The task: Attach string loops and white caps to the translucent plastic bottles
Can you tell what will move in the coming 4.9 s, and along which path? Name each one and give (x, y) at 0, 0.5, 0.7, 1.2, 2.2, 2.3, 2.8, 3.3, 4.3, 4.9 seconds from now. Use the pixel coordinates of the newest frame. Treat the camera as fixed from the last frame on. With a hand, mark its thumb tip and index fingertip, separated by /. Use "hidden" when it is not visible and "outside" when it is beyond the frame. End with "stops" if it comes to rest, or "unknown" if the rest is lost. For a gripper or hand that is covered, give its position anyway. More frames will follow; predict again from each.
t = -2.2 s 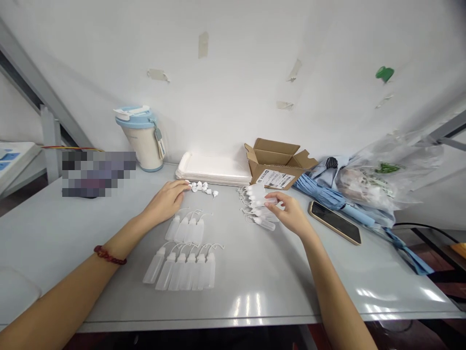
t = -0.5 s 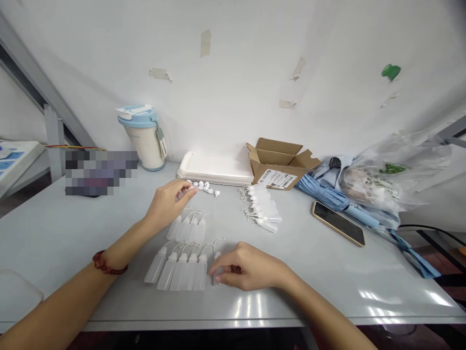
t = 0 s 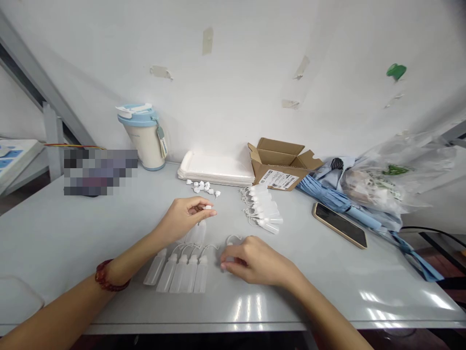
translucent plastic bottle with loop: (229, 256) (230, 230) (226, 231) (227, 232) (232, 230) (233, 229) (231, 222) (233, 225) stops
small white needle cap: (208, 207) (215, 220) (218, 222) (218, 224) (220, 226) (220, 227) (218, 219) (221, 223) stops
left hand: (216, 211)/(212, 209) (221, 224)/(222, 219) (220, 225)/(226, 220) (219, 225)/(228, 227) (224, 225)/(218, 240) (224, 227)/(221, 236) (223, 215)/(219, 236) (224, 226)/(221, 234) (226, 232)/(220, 243) (225, 223)/(212, 244)
right hand: (225, 267)/(223, 269) (225, 251)/(223, 245) (226, 250)/(221, 250) (236, 242)/(233, 246) (239, 220)/(238, 228) (240, 218)/(238, 227) (238, 227)/(234, 219) (239, 223)/(232, 229) (238, 223)/(234, 233) (237, 227)/(231, 228)

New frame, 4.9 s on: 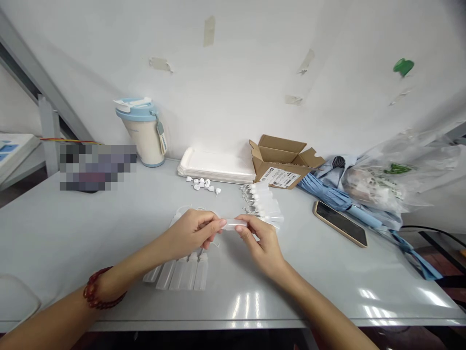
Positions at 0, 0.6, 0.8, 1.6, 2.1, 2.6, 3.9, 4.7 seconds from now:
translucent plastic bottle with loop: (233, 226) (233, 229) (234, 228) (263, 189) stops
translucent plastic bottle with loop: (201, 273) (201, 273) (201, 273) (201, 273) (201, 273) (201, 273) (216, 251) (223, 230)
small white needle cap: (222, 224) (223, 228) (224, 227) (253, 187) stops
small white needle cap: hidden hidden hidden hidden hidden (192, 188) (201, 199) (217, 220)
left hand: (225, 221)/(212, 242) (229, 229)/(220, 245) (227, 231)/(222, 240) (184, 183)/(193, 178) (187, 186)/(193, 179) (193, 188)/(196, 185) (210, 203)/(203, 201) (218, 226)/(219, 222)
right hand: (237, 225)/(232, 226) (238, 221)/(246, 239) (238, 220)/(250, 238) (269, 196)/(265, 190) (271, 197)/(267, 192) (274, 199)/(270, 195) (208, 274)/(214, 269) (230, 247)/(220, 249)

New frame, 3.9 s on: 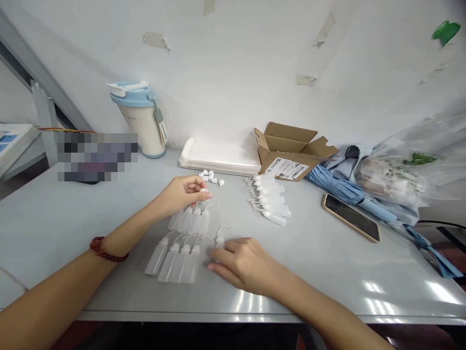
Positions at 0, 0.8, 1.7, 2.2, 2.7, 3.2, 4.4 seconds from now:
translucent plastic bottle with loop: (220, 244) (227, 223) (232, 223) (238, 222) (238, 223) (235, 215) (236, 216)
small white needle cap: (204, 191) (220, 213) (222, 218) (226, 216) (225, 219) (223, 212) (223, 213)
left hand: (212, 195)/(206, 193) (222, 218)/(222, 215) (227, 218)/(219, 231) (229, 217)/(226, 221) (228, 222)/(228, 224) (227, 210)/(222, 230) (228, 211)/(218, 230)
right hand: (211, 267)/(218, 262) (234, 240)/(223, 242) (239, 221)/(239, 225) (241, 216)/(242, 218) (241, 214)/(241, 218) (240, 222)/(235, 211) (239, 222)/(234, 212)

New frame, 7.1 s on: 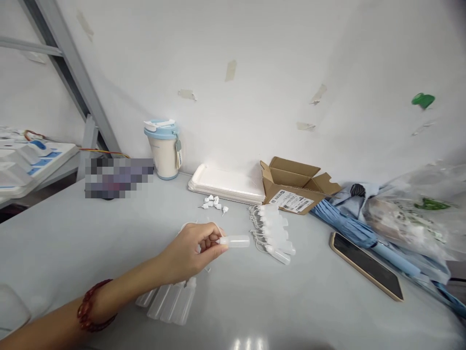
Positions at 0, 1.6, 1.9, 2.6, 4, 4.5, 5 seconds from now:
translucent plastic bottle with loop: (237, 241) (234, 236) (234, 237) (233, 247) (274, 211) stops
small white needle cap: (222, 240) (221, 235) (221, 237) (220, 240) (262, 212) stops
left hand: (224, 245)/(220, 249) (226, 241)/(222, 243) (227, 241)/(220, 248) (227, 232)/(214, 254) (201, 206)/(208, 206) (204, 207)/(211, 208) (203, 210)/(209, 212)

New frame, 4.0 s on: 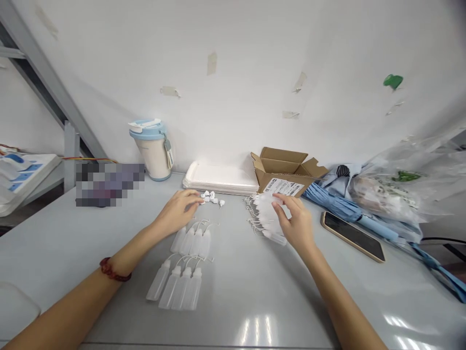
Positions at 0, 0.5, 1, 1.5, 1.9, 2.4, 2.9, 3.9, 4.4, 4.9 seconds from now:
translucent plastic bottle with loop: (193, 290) (193, 290) (193, 290) (192, 290) (207, 286) (227, 264) (232, 255) (235, 260) (239, 242) (234, 243)
translucent plastic bottle with loop: (181, 289) (181, 289) (181, 289) (181, 289) (181, 289) (193, 284) (197, 287) stops
small white needle cap: hidden (206, 199) (205, 202) (204, 206) (209, 211) (211, 214) (215, 223) hidden hidden hidden
left hand: (199, 203)/(205, 202) (202, 204)/(209, 204) (200, 206)/(207, 208) (204, 208)/(210, 205) (209, 213)/(215, 211) (210, 216)/(217, 214) (217, 227)/(222, 224) (214, 249)/(211, 262) (213, 259)/(211, 274) (200, 279)/(187, 285)
right hand: (275, 203)/(271, 197) (281, 197)/(275, 192) (249, 228)/(241, 218) (197, 318)/(188, 297) (200, 313)/(202, 299) (220, 272)/(229, 279) (228, 259)/(233, 265) (231, 256)/(237, 262) (229, 258)/(225, 257) (218, 269)/(215, 268)

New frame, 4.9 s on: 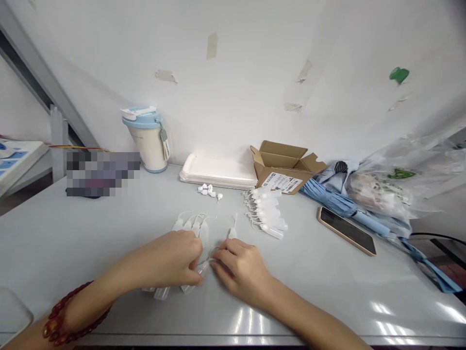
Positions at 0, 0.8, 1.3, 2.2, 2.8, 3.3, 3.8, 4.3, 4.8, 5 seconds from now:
translucent plastic bottle with loop: (193, 280) (207, 259) (216, 248) (217, 246) (216, 254) (216, 251) stops
left hand: (197, 270)/(184, 277) (202, 262)/(188, 268) (217, 241)/(202, 254) (219, 245)/(209, 256) (213, 265)/(211, 250) (212, 260)/(211, 250) (213, 257)/(212, 246) (225, 253)/(217, 233) (210, 217)/(213, 215) (216, 219)/(216, 210)
right hand: (215, 261)/(212, 260) (221, 257)/(208, 253) (229, 246)/(218, 234) (229, 247)/(221, 246) (228, 247)/(219, 247) (229, 247)/(218, 242) (229, 247)/(219, 243) (235, 238)/(232, 241) (234, 238)/(243, 250) (236, 234)/(245, 245)

